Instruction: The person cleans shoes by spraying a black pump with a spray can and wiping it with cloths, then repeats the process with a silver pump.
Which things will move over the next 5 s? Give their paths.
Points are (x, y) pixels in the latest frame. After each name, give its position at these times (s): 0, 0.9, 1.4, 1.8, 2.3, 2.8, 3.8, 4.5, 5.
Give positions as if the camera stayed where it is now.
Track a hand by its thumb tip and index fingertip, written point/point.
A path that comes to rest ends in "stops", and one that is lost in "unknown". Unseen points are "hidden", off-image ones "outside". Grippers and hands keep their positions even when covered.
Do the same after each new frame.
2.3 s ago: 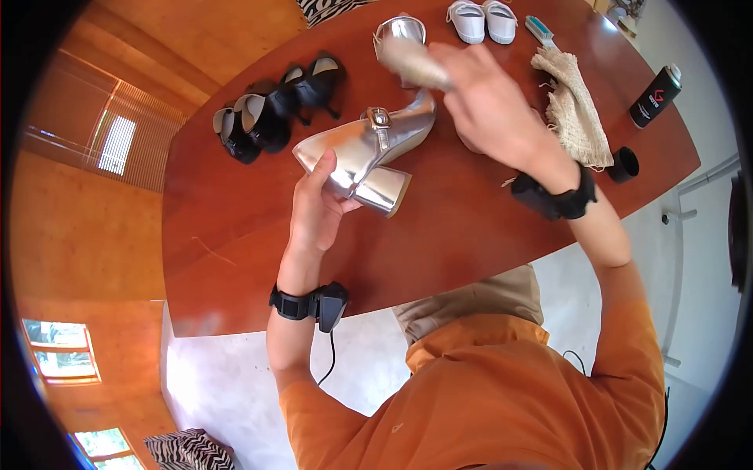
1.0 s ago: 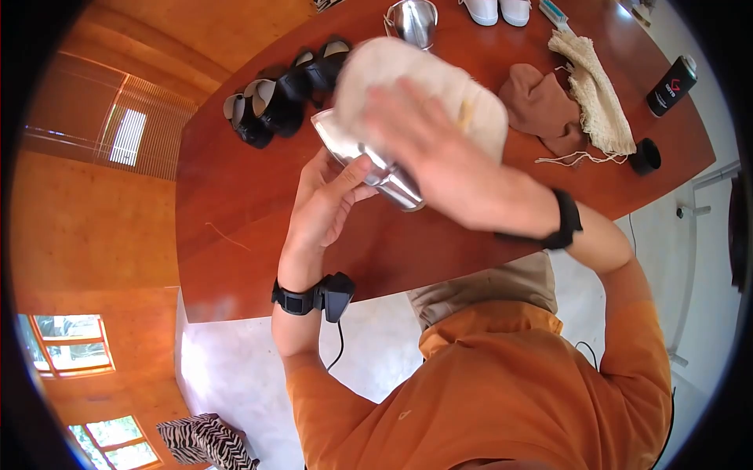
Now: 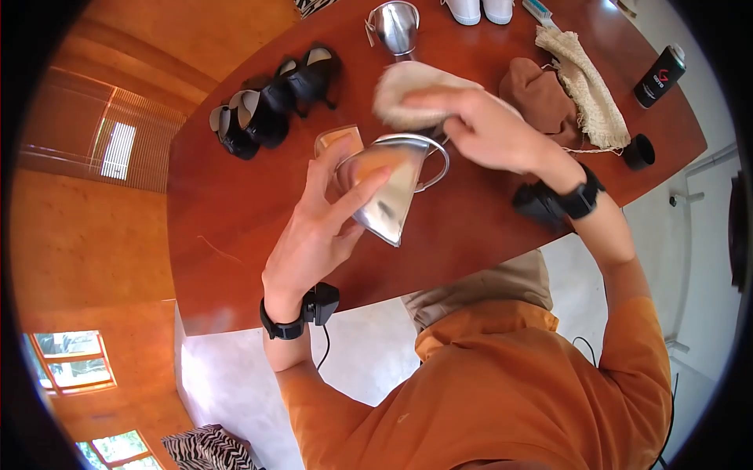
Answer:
silver block-heel pump: (388, 182) (370, 209) (380, 150) (358, 154) (325, 149) (395, 86) (339, 141) (345, 149) (320, 169)
beige padded polishing mitt: (424, 94) (396, 122) (478, 92) (456, 105) (396, 115) (390, 134) (457, 117) stops
brown cloth: (538, 100) (538, 100) (538, 100) (538, 100) (538, 100) (538, 100) (538, 100) (427, 60) (363, 135)
left hand: (357, 217)/(390, 174) (358, 205)/(303, 135) (348, 201)/(336, 141) (347, 181)/(319, 151) (309, 139)/(316, 135) (282, 154)/(306, 140) (298, 153)/(297, 144) (328, 162)/(313, 149) (308, 168)/(319, 159)
right hand: (453, 125)/(404, 105) (425, 171)/(361, 168) (443, 117)/(400, 87) (433, 138)/(404, 98) (420, 162)/(375, 120) (391, 194)/(356, 151) (543, 76)/(552, 43) (465, 89)/(412, 28) (391, 167)/(339, 138)

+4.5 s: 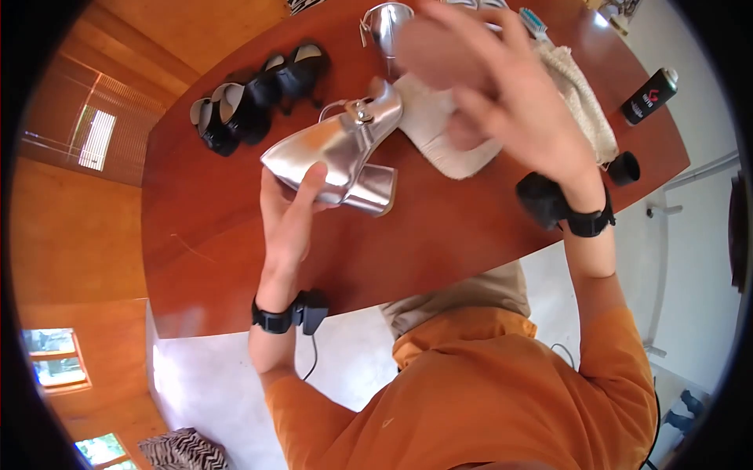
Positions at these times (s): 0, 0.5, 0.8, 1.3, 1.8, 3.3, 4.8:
silver block-heel pump: (335, 150) (307, 169) (332, 170) (364, 168) (361, 183) (316, 169) (344, 146)
brown cloth: (441, 65) (359, 136) (417, 137) (430, 135) (413, 127) (374, 146) (487, 97)
cream fringed cloth: (582, 103) (582, 103) (582, 103) (582, 103) (582, 103) (582, 103) (517, 10)
left hand: (318, 162)/(301, 148) (296, 168)/(305, 159) (295, 181)/(299, 165) (349, 222)/(332, 166) (345, 229)/(330, 146) (277, 159)/(293, 155) (280, 167)/(314, 161)
right hand: (470, 98)/(427, 30) (383, 171)/(333, 138) (407, 109)/(392, 72) (415, 96)/(408, 66) (413, 126)/(372, 107) (377, 163)/(355, 113) (537, 66)/(520, 14)

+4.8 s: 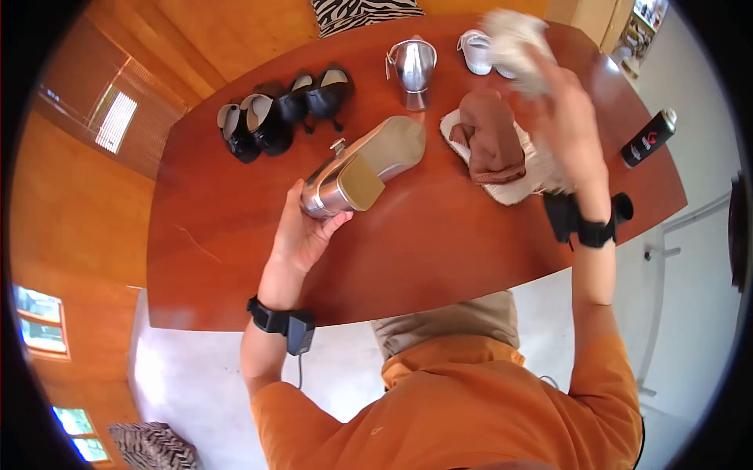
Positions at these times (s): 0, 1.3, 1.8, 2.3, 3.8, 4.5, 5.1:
silver block-heel pump: (359, 168) (355, 177) (352, 178) (325, 199) (367, 129) (373, 86) (381, 81)
beige padded polishing mitt: (508, 176) (508, 176) (508, 176) (508, 176) (508, 176) (567, 135) (618, 162)
brown cloth: (489, 136) (489, 136) (489, 136) (489, 136) (489, 136) (526, 100) (594, 125)
cream fringed cloth: (521, 59) (411, 114) (411, 115) (376, 120) (462, 84) (484, 138) (547, 140)
left hand: (299, 178)/(330, 178) (300, 181)/(328, 183) (294, 182)/(324, 182) (285, 179)/(313, 167) (350, 152)/(309, 128) (381, 102)/(340, 79) (390, 84)/(344, 63)
right hand: (536, 109)/(525, 62) (422, 168)/(410, 121) (425, 160)/(414, 110) (403, 207)/(369, 144) (471, 137)/(457, 91) (494, 142)/(506, 97) (559, 134)/(564, 103)

